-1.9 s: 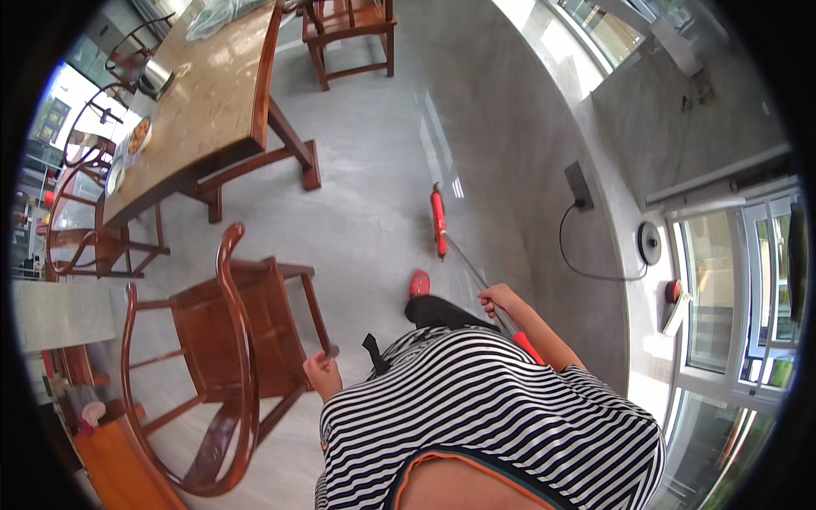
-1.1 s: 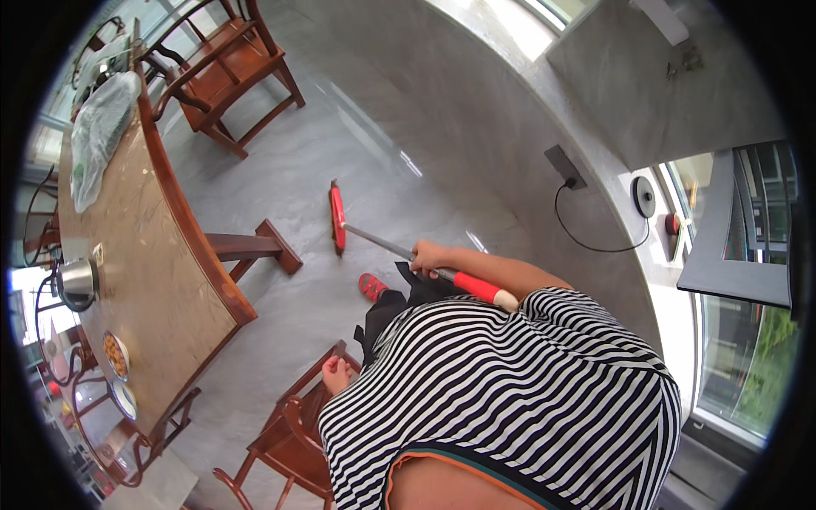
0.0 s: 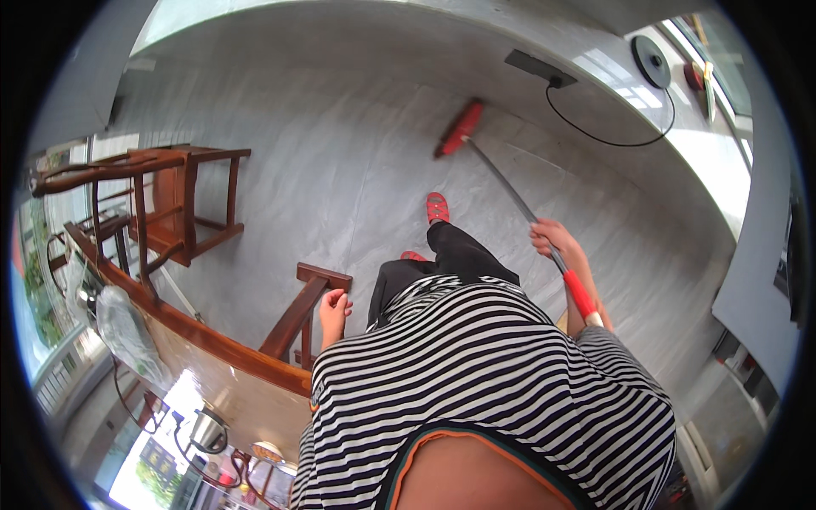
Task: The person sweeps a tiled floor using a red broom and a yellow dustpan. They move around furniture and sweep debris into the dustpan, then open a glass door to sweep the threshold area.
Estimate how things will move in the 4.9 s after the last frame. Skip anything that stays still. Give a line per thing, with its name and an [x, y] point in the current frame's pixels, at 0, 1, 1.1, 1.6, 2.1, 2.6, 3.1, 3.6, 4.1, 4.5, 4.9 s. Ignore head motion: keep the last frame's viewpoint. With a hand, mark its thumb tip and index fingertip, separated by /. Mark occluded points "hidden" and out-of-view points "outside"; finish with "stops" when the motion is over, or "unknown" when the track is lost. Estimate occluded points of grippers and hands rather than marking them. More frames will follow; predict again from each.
red broom with metal handle: [513, 195] [275, 199] [232, 190] [270, 158] [451, 261] [439, 265] [344, 221] [449, 236] [301, 182] [382, 207] [541, 285]
left hand: [345, 297]/[342, 294] [280, 272]/[279, 270] [279, 278]/[278, 275] [292, 277]/[291, 275] [322, 228]/[322, 225] [323, 237]/[323, 233] [279, 281]/[279, 279] [280, 242]/[282, 240] [269, 275]/[270, 273] [283, 264]/[282, 260] [343, 260]/[342, 256]
right hand: [531, 223]/[535, 227] [344, 267]/[333, 239] [302, 258]/[292, 219] [286, 213]/[285, 194] [463, 399]/[467, 367] [457, 337]/[455, 319] [366, 250]/[365, 240] [446, 280]/[461, 265] [313, 214]/[316, 199] [389, 236]/[394, 224] [541, 318]/[547, 305]

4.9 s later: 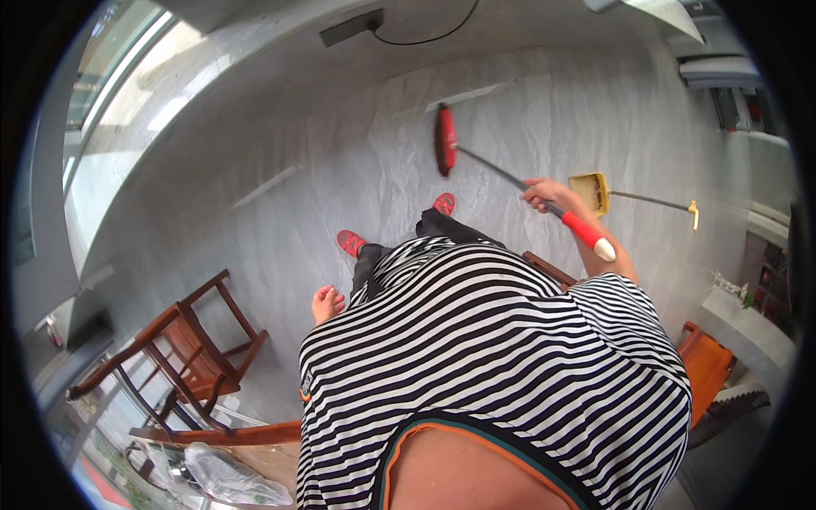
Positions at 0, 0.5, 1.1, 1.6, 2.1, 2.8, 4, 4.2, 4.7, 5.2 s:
red broom with metal handle: [500, 172] [534, 179] [576, 178] [537, 107] [599, 111] [595, 96] [616, 184] [631, 178] [617, 107] [629, 108]
left hand: [332, 289]/[330, 286] [347, 232]/[343, 229] [366, 177]/[363, 175] [381, 146]/[376, 146] [498, 139]/[491, 138] [506, 130]/[500, 129] [501, 121]/[496, 120] [497, 127]/[493, 127] [509, 73]/[505, 74] [492, 54]/[489, 56]
right hand: [523, 197]/[522, 184] [541, 214]/[539, 196] [580, 213]/[576, 201] [540, 132]/[541, 133] [607, 129]/[599, 129] [598, 114]/[587, 114] [623, 214]/[619, 205] [635, 209]/[635, 206] [616, 124]/[616, 127] [628, 123]/[629, 128]

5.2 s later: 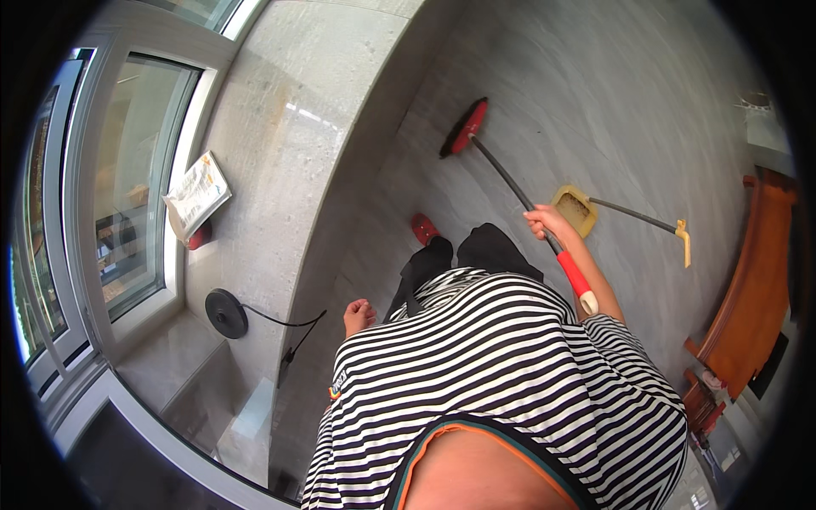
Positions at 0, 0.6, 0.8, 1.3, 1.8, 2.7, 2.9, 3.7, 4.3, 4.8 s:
red broom with metal handle: [510, 181] [497, 131] [539, 147] [583, 121] [534, 8] outside outside outside outside outside
left hand: [366, 302]/[365, 300] [381, 269]/[380, 268] [393, 244]/[392, 244] [420, 158]/[418, 157] [441, 59]/[438, 60] outside outside outside outside outside
right hand: [524, 214]/[530, 215] [518, 157]/[524, 158] [554, 178]/[558, 181] [588, 155]/[586, 152] [541, 24]/[545, 28] outside outside outside outside outside

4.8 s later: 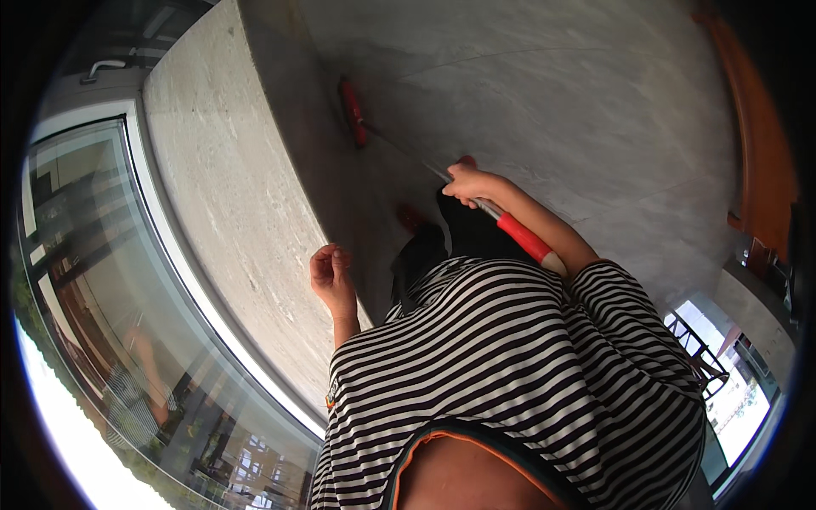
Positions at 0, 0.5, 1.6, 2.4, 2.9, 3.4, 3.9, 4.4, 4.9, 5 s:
red broom with metal handle: [421, 161] [561, 175] outside outside outside outside outside outside outside outside
left hand: [337, 250]/[334, 246] [385, 146]/[382, 143] [235, 25]/[214, 22] [231, 26]/[220, 29] [216, 17]/[204, 23] [217, 19]/[208, 26] stops
right hand: [450, 192]/[460, 192] [573, 226]/[578, 227] outside outside outside outside outside outside outside outside

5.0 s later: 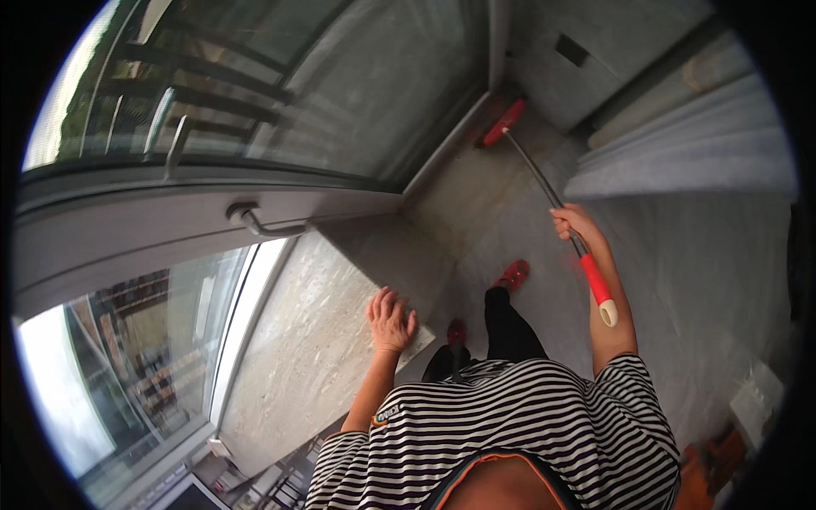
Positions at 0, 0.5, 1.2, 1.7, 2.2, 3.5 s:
red broom with metal handle: [538, 176] [538, 219] [575, 388] [468, 271] [498, 278] [509, 319]
left hand: [414, 313]/[407, 300] [415, 311]/[408, 300] [417, 305]/[412, 297] [415, 307]/[411, 300] [415, 306]/[411, 299] [438, 400]/[433, 366]
right hand: [552, 209]/[560, 216] [562, 255]/[559, 257] [573, 407]/[576, 412] [490, 310]/[494, 312] [517, 323]/[523, 324] [506, 315]/[506, 316]

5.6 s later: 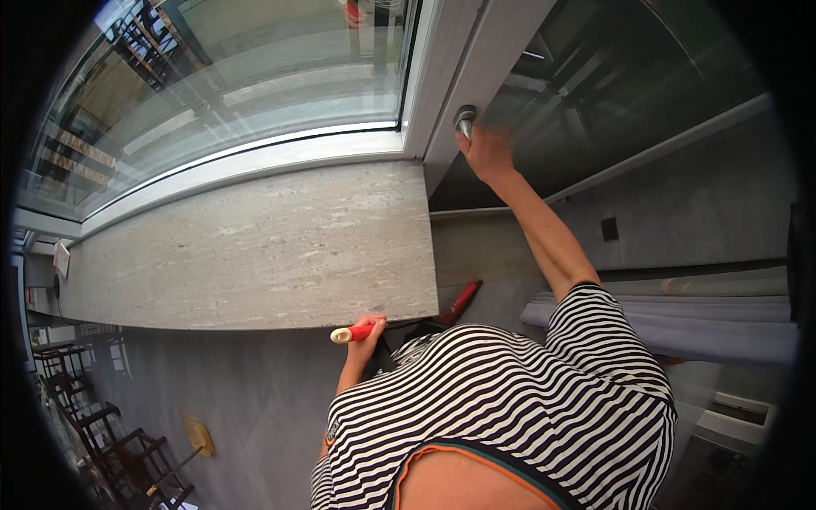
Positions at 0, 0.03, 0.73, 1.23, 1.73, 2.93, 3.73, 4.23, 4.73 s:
red broom with metal handle: [402, 325] [404, 322] hidden hidden [389, 311] [422, 336] [440, 375] [488, 353] [543, 329]
gray-framed mesh screen door: [593, 89] [599, 84] [667, 24] [668, 20] [631, 55] [564, 237] [634, 368] [654, 363] [662, 352]
left hand: [383, 322]/[383, 327] [383, 321]/[383, 325] [406, 260]/[406, 259] [411, 259]/[410, 258] [383, 306]/[382, 305] [397, 316]/[396, 327] [428, 352]/[414, 360] [475, 329]/[461, 337] [538, 340]/[530, 334]
right hand: [462, 140]/[479, 141] [463, 137]/[480, 138] [463, 133]/[476, 136] [465, 125]/[474, 129] [461, 126]/[471, 127] [514, 266]/[527, 264] [624, 418]/[624, 405] [650, 402]/[648, 405] [540, 335]/[521, 337]

